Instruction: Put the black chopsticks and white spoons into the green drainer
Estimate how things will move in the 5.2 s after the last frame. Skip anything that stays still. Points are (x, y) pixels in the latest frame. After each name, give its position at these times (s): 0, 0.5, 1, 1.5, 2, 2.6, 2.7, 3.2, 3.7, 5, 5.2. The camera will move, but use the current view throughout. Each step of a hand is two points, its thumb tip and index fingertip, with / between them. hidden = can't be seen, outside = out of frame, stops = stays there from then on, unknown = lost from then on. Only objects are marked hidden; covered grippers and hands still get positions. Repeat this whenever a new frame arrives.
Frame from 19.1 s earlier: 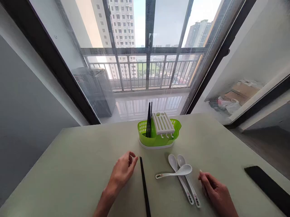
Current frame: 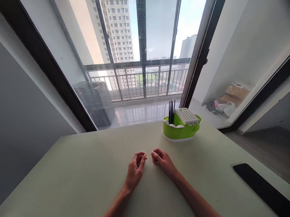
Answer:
green plastic utensil drainer: (181, 128) (181, 128) (181, 128) (181, 128) (181, 128) (181, 128) (181, 128) (181, 128) (181, 128) (172, 128) (166, 130)
right hand: (152, 152)/(152, 157) (152, 150)/(153, 156) (152, 151)/(153, 156) (153, 151)/(153, 155) (153, 150)/(153, 155) (154, 148)/(154, 153) (156, 147)/(155, 151) (184, 137)/(182, 141) (189, 137)/(195, 130) (181, 140)/(182, 133) (175, 142)/(176, 135)

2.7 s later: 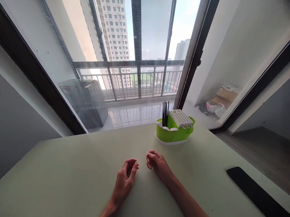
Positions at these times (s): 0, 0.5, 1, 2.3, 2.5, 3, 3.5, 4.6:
green plastic utensil drainer: (174, 130) (174, 130) (174, 130) (166, 132) (159, 134) (144, 140) (138, 143) (139, 145)
left hand: (138, 164)/(138, 163) (137, 164)/(138, 163) (138, 165)/(138, 165) (139, 165)/(140, 166) (140, 165)/(140, 166) (140, 167)/(141, 169) (141, 167)/(141, 170) (147, 176)/(144, 185)
right hand: (149, 153)/(148, 158) (178, 141)/(176, 145) (184, 141)/(190, 133) (175, 144)/(176, 137) (169, 146)/(170, 139) (158, 153)/(155, 145) (155, 156)/(151, 145) (162, 150)/(162, 147)

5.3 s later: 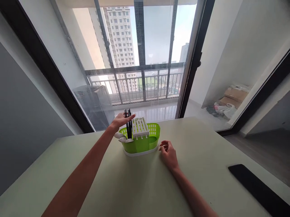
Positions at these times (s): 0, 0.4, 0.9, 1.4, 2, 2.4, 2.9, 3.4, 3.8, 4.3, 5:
bundle of black chopsticks: (129, 126) (129, 125) (123, 123) (98, 121) (64, 193) (55, 214) outside outside outside stops
bunch of white spoons: (122, 139) (122, 139) (122, 139) (122, 139) (122, 139) (122, 139) (122, 139) (122, 139) (122, 139) (122, 139) (129, 138)
left hand: (136, 117)/(131, 117) (135, 115)/(132, 117) (124, 106)/(123, 110) (83, 114)/(85, 114) (84, 155)/(86, 157) (87, 167)/(86, 171) (88, 178)/(79, 176) (87, 180)/(76, 178) (94, 167)/(84, 165) (138, 143)/(135, 135) (134, 139)/(133, 137)

